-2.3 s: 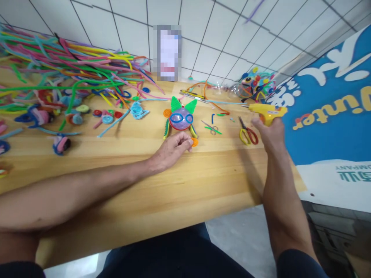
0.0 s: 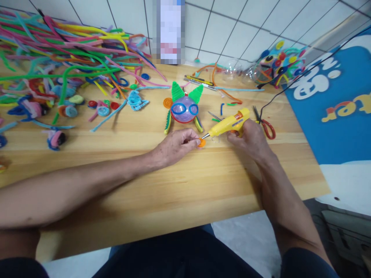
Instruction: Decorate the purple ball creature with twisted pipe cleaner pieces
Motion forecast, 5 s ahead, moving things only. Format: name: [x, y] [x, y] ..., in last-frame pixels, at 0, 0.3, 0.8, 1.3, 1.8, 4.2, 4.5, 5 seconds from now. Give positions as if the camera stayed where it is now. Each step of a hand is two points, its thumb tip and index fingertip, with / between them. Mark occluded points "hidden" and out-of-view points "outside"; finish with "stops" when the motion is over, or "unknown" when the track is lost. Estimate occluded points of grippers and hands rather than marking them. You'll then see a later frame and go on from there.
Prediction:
yellow hot glue gun: [231, 124] [231, 124] [232, 124] [235, 123] [232, 123] [295, 124] [301, 121] [301, 121]
left hand: [199, 142]/[198, 147] [199, 142]/[198, 147] [199, 141]/[198, 147] [198, 138]/[197, 144] [197, 139]/[197, 145] [201, 136]/[194, 141] [199, 140]/[199, 139] [199, 147]/[206, 150]
right hand: [228, 132]/[235, 132] [228, 132]/[234, 132] [230, 132]/[235, 133] [232, 132]/[237, 133] [229, 132]/[234, 132] [298, 131]/[308, 129] [242, 132]/[236, 135] [207, 146]/[205, 143]

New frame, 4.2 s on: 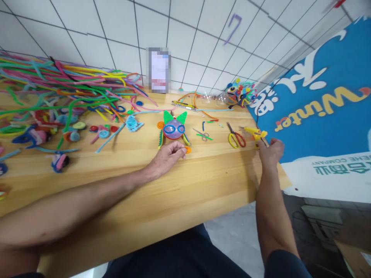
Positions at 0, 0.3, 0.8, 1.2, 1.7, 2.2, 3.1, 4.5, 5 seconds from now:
orange pipe cleaner spiral: [188, 150] [189, 151] [192, 159] [193, 154] [190, 154] [189, 155] [189, 146] stops
left hand: [188, 149]/[183, 153] [187, 153]/[187, 152] [187, 158]/[193, 160] [185, 150]/[186, 150] [187, 151]/[186, 153] [186, 155]/[186, 159] [190, 152]/[185, 151] [188, 148]/[183, 151] [188, 147]/[182, 151]
right hand: [259, 139]/[266, 138] [218, 144]/[215, 146] [193, 156]/[192, 154] [193, 155]/[195, 150] [191, 155]/[190, 150] [190, 157]/[188, 155] [189, 147]/[192, 147] [185, 147]/[189, 151] [187, 147]/[189, 151]

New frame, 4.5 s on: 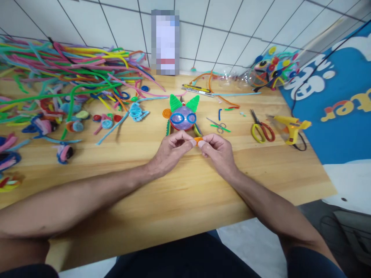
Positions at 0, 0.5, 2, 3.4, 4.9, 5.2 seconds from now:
orange pipe cleaner spiral: [198, 140] [198, 140] [212, 128] [201, 113] [197, 114] [198, 115]
left hand: [199, 142]/[193, 146] [199, 142]/[192, 145] [185, 124]/[173, 116] [185, 129]/[175, 100] stops
right hand: [196, 141]/[201, 146] [197, 141]/[200, 146] [213, 127]/[211, 129] [200, 111]/[205, 115] [199, 113]/[201, 116] [200, 114]/[200, 116]

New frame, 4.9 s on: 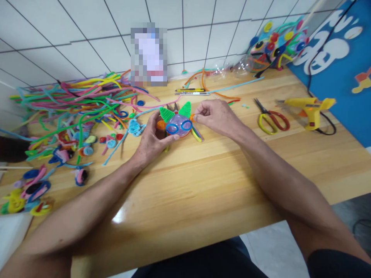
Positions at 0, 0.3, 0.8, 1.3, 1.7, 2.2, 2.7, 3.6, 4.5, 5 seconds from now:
right hand: [193, 117]/[196, 119] [195, 118]/[195, 119] [193, 118]/[195, 119] [191, 116]/[195, 120] [192, 118]/[195, 117] [192, 117]/[193, 120] [193, 117]/[199, 119] [195, 110]/[199, 109] [195, 130]/[199, 123] [194, 132]/[196, 127]

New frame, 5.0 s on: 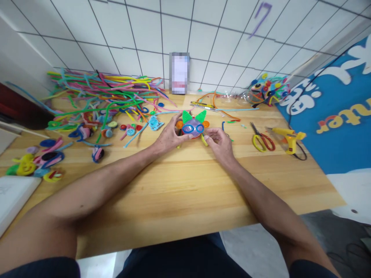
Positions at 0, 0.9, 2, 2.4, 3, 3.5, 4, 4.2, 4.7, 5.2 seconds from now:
right hand: [205, 136]/[206, 133] [204, 124]/[204, 127] [205, 122]/[205, 125] [205, 124]/[206, 126] [209, 119]/[209, 119] [203, 115]/[205, 119] [206, 122]/[206, 124] [205, 122]/[206, 125] [205, 122]/[206, 126] [210, 122]/[209, 123]

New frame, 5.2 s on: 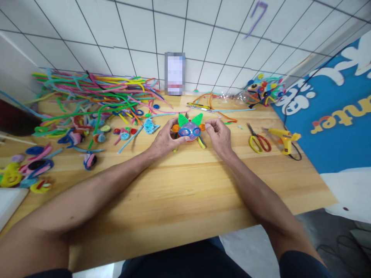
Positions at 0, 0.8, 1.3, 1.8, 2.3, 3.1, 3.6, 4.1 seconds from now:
left hand: [189, 138]/[184, 120] [188, 136]/[183, 120] [180, 125]/[177, 122] [179, 126]/[178, 122] unknown
right hand: [206, 125]/[205, 126] [204, 126]/[204, 126] [194, 134]/[198, 124] [195, 133]/[199, 125] [203, 127]/[203, 127] stops

